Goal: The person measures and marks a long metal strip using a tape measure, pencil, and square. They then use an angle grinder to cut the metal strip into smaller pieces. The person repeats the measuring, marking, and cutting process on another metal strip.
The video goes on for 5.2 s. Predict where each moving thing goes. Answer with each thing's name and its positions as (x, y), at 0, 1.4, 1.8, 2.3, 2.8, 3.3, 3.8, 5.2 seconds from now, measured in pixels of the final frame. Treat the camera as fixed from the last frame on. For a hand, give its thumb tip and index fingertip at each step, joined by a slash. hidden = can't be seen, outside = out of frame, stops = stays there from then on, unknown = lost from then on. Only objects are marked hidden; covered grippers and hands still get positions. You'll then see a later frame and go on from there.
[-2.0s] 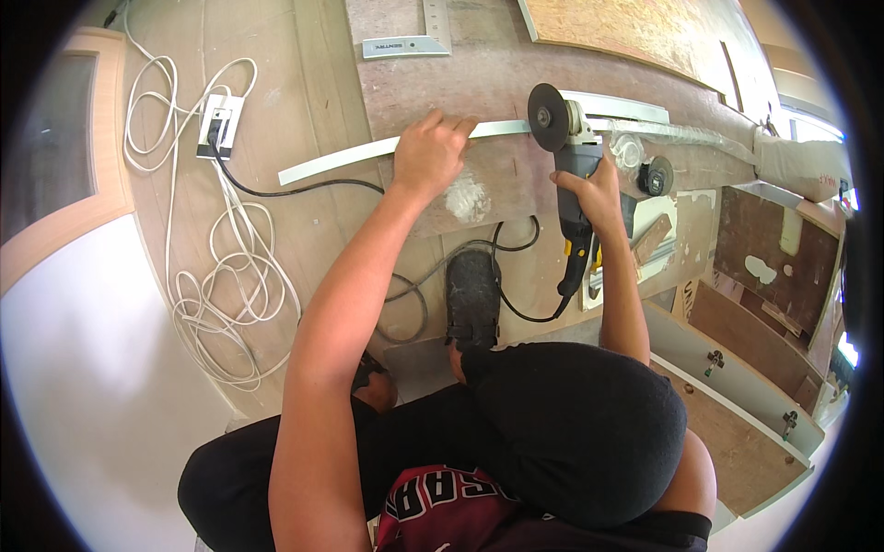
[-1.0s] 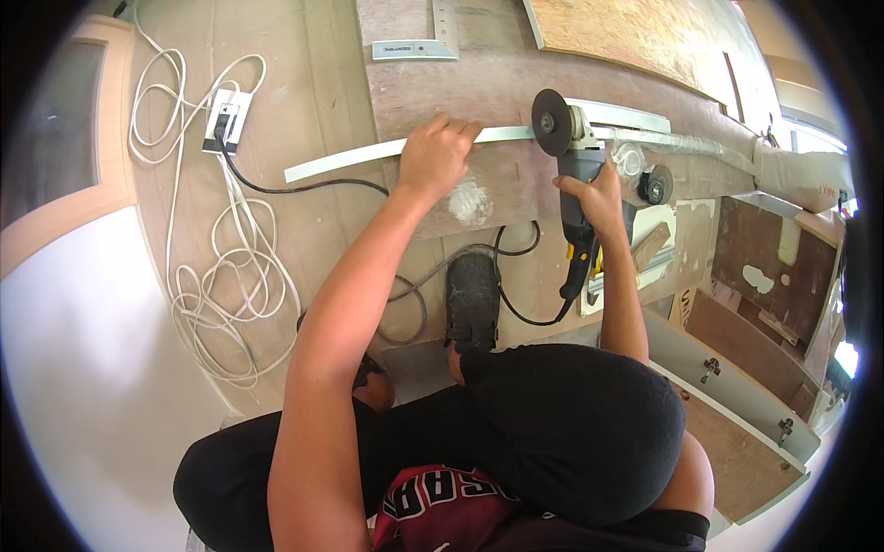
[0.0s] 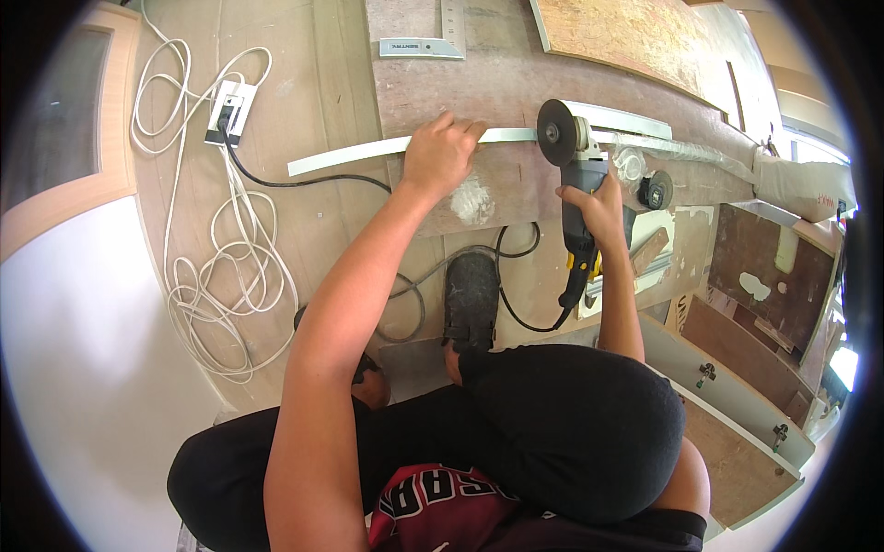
grey and black angle grinder: (581, 177) (581, 178) (584, 173) (579, 163) (579, 158) (580, 159) (629, 172) (596, 173)
short white metal strip section: (401, 145) (401, 143) (403, 144) (400, 145) (400, 145) (401, 146) (421, 148) (416, 145)
long plastic-wrapped metal strip: (622, 139) (624, 139) (627, 141) (625, 139) (624, 139) (625, 144) (674, 146) (648, 141)
right hand: (563, 190)/(577, 170) (563, 192)/(576, 177) (564, 183)/(578, 168) (561, 175)/(576, 161) (560, 173)/(573, 157) (561, 170)/(574, 160) (613, 178)/(620, 167) (580, 181)/(592, 167)

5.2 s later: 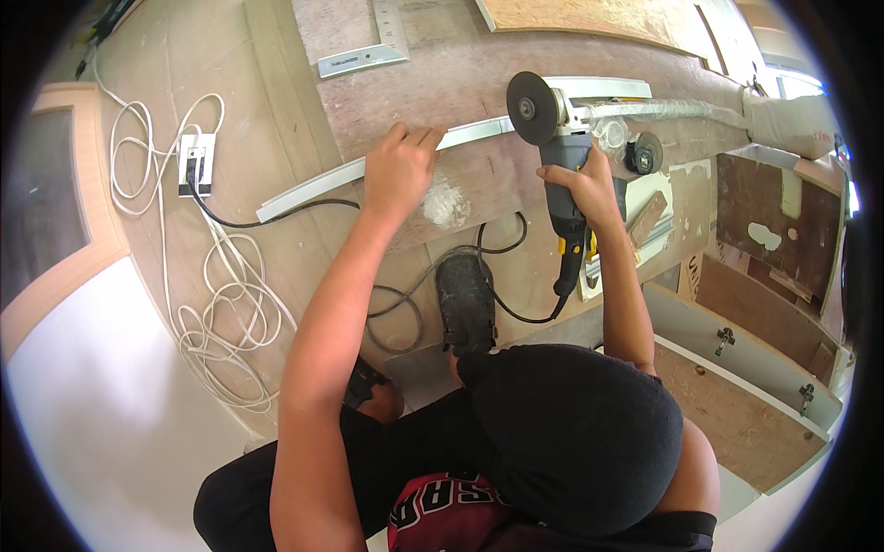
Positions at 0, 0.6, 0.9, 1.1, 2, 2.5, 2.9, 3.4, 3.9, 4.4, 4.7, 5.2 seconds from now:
grey and black angle grinder: (562, 157) (557, 166) (555, 166) (554, 167) (550, 166) (548, 162) (549, 164) (546, 163) (570, 156) (563, 187) stops
long plastic-wrapped metal strip: (615, 110) (612, 114) (610, 114) (608, 115) (601, 118) (600, 119) (599, 118) (599, 118) (614, 121) (605, 128) stops
left hand: (433, 153)/(439, 131) (430, 156)/(441, 135) (429, 156)/(440, 136) (429, 155)/(440, 136) (422, 158)/(433, 142) (421, 161)/(432, 146) (421, 160)/(430, 146) (418, 163)/(428, 147) (437, 172)/(439, 152) (440, 173)/(441, 142) (445, 170)/(447, 139) (450, 171)/(451, 140)
right hand: (543, 171)/(557, 151) (540, 181)/(553, 161) (537, 181)/(550, 161) (535, 182)/(548, 162) (531, 183)/(545, 163) (529, 179)/(544, 161) (529, 182)/(544, 163) (527, 181)/(541, 162) (548, 173)/(560, 154) (541, 202)/(555, 181) stops

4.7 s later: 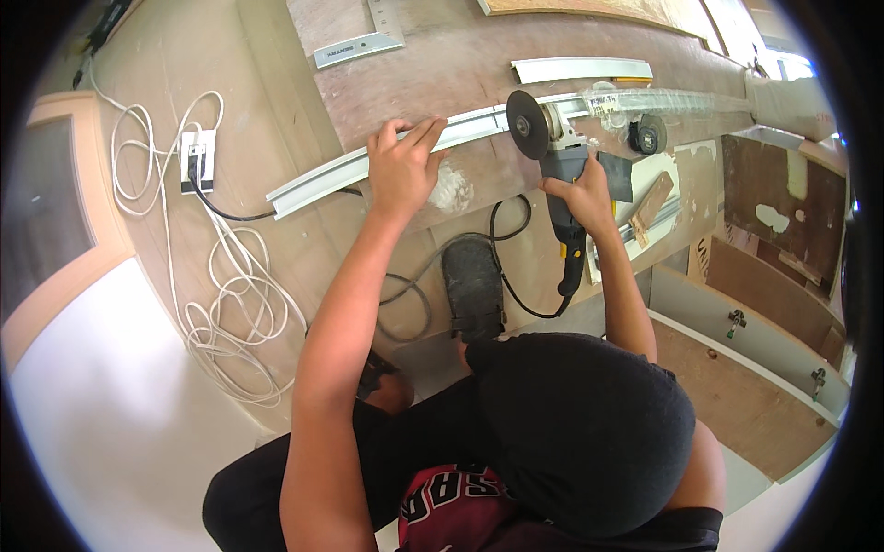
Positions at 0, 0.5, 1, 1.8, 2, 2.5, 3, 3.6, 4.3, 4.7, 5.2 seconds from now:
grey and black angle grinder: (562, 168) (564, 168) (558, 167) (553, 163) (550, 166) (563, 161) (561, 150) (564, 162) (610, 180) (672, 199) (721, 179)
short white metal strip section: (365, 164) (366, 163) (361, 165) (363, 164) (361, 164) (363, 164) (364, 163) (364, 159) (333, 114) (397, 130) (400, 132)
left hand: (444, 152)/(444, 121) (449, 153)/(448, 121) (446, 153)/(445, 121) (443, 153)/(442, 122) (441, 154)/(440, 122) (441, 154)/(440, 122) (441, 153)/(442, 117) (432, 148)/(446, 116) (464, 106)/(456, 104) (446, 107)/(464, 90) (682, 245)/(650, 229)
right hand: (545, 182)/(558, 159) (545, 184)/(560, 159) (540, 182)/(554, 157) (534, 180)/(549, 155) (534, 183)/(548, 159) (548, 178)/(559, 158) (546, 166)/(556, 146) (549, 178)/(563, 155) (583, 195)/(594, 176) (642, 205)/(640, 189) (705, 154)/(682, 130)

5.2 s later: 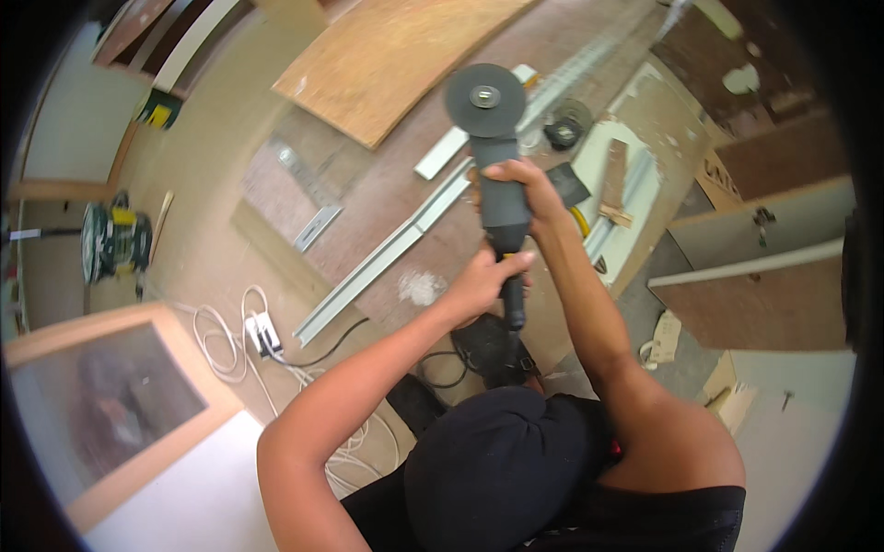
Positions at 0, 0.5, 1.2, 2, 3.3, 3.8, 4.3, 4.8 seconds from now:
grey and black angle grinder: (500, 186) (613, 202) (666, 141) (672, 145) (673, 167) (673, 167) (666, 138) (700, 145)
short white metal strip section: (359, 279) (359, 279) (360, 275) (310, 262) (347, 214) (367, 181) (359, 192) (359, 192)
long plastic-wrapped metal strip: (532, 106) (532, 106) (532, 106) (532, 106) (467, 178) (502, 159) stops
left hand: (537, 254)/(527, 251) (593, 301)/(586, 247) (375, 283)/(362, 238) (336, 257)/(359, 223) (336, 249)/(325, 213) (394, 179)/(397, 155) (478, 238)/(475, 233) (692, 167)/(654, 149)
right hand: (491, 170)/(477, 161) (564, 221)/(603, 188) (650, 151)/(666, 152) (659, 151)/(680, 158) (444, 239)/(429, 222) (519, 321)/(520, 283) (657, 170)/(661, 173) (683, 195)/(682, 195)

